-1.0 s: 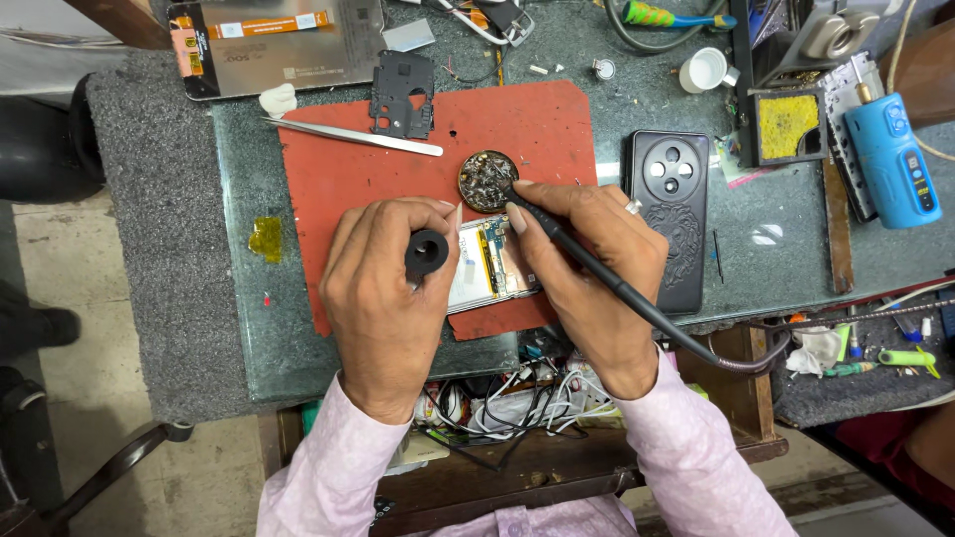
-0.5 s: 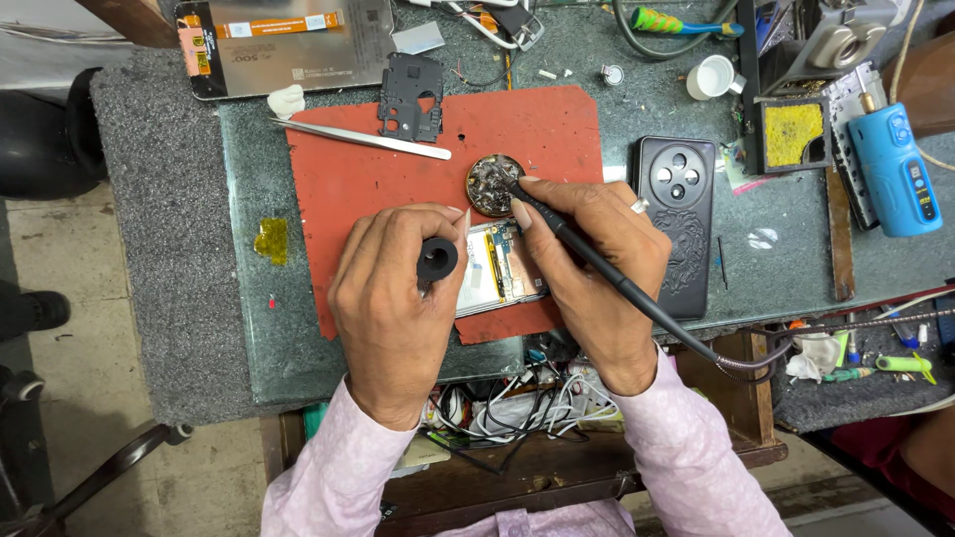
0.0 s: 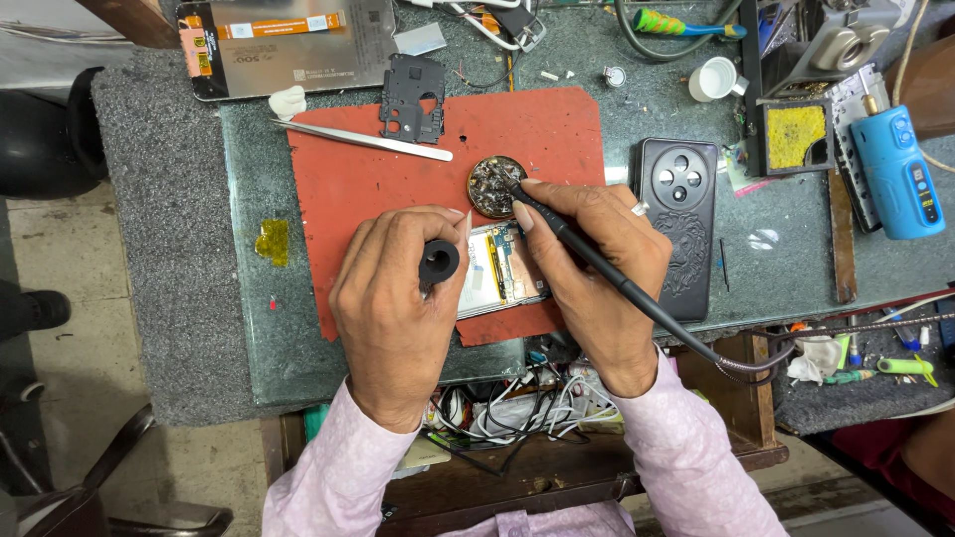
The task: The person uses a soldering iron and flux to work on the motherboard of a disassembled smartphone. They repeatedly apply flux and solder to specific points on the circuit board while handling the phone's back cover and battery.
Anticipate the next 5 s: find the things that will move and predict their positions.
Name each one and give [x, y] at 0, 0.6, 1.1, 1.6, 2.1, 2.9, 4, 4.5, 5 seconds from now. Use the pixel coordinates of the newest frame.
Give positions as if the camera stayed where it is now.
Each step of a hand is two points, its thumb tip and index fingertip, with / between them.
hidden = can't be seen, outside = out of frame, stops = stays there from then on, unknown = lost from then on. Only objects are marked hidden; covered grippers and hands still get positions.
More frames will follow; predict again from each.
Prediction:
black soldering iron: [604, 267] [747, 288] [702, 368] [653, 384] [646, 377] [641, 376] [667, 376] [680, 348] [675, 359]
small black solder wire spool: [439, 261] [488, 303] [515, 331] [515, 329] [523, 328] [521, 331] [531, 340] [524, 344] [516, 347]
left hand: [466, 235]/[442, 238] [511, 278]/[496, 276] [537, 313]/[529, 304] [533, 310]/[529, 300] [536, 311]/[532, 295] [533, 313]/[532, 298] [541, 328]/[542, 304] [572, 365]/[573, 341] [537, 327]/[528, 318]
right hand: [521, 212]/[531, 186] [673, 257]/[660, 243] [651, 331]/[655, 306] [612, 342]/[624, 317] [599, 332]/[612, 312] [595, 331]/[608, 311] [625, 329]/[631, 300] [599, 324]/[614, 299] [648, 325]/[646, 278]

